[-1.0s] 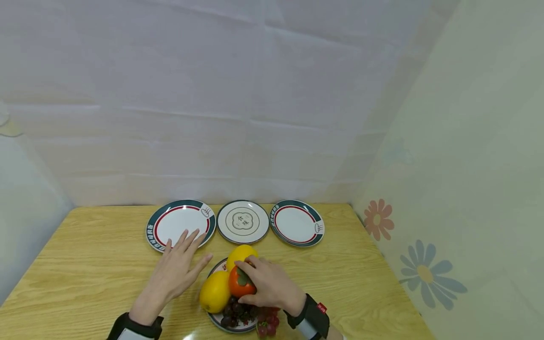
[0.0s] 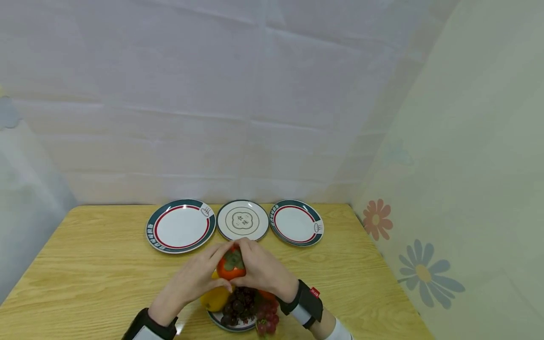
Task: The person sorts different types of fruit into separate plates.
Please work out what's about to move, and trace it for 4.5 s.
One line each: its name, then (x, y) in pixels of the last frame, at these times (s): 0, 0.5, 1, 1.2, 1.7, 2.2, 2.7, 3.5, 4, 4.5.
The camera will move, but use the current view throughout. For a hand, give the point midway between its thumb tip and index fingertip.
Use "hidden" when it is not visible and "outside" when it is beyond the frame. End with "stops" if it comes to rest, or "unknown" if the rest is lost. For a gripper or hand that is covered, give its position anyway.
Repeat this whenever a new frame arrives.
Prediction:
orange persimmon: (232, 264) (216, 249) (166, 228) stops
orange persimmon: (269, 293) (269, 293) (269, 293) (269, 293) (269, 293) (270, 285) (262, 260) (240, 262) (201, 222) (194, 224)
left hand: (237, 267) (219, 250) (169, 229) (168, 227) (186, 229) (216, 251) (230, 258) (244, 261) (210, 222) (202, 224)
right hand: (235, 266) (240, 255) (266, 248) (269, 248) (271, 261) (268, 286) (261, 264) (237, 261) (267, 252) (271, 253)

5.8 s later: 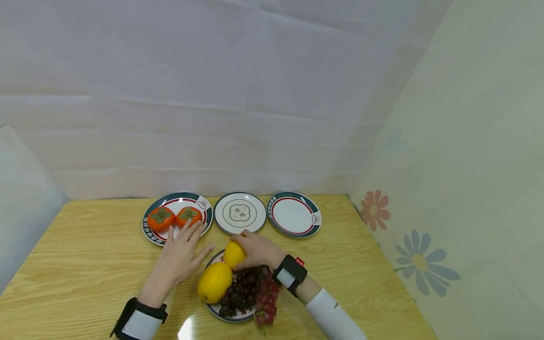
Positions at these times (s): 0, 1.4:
yellow lemon: (236, 253) (252, 212)
right hand: (236, 255) (254, 210)

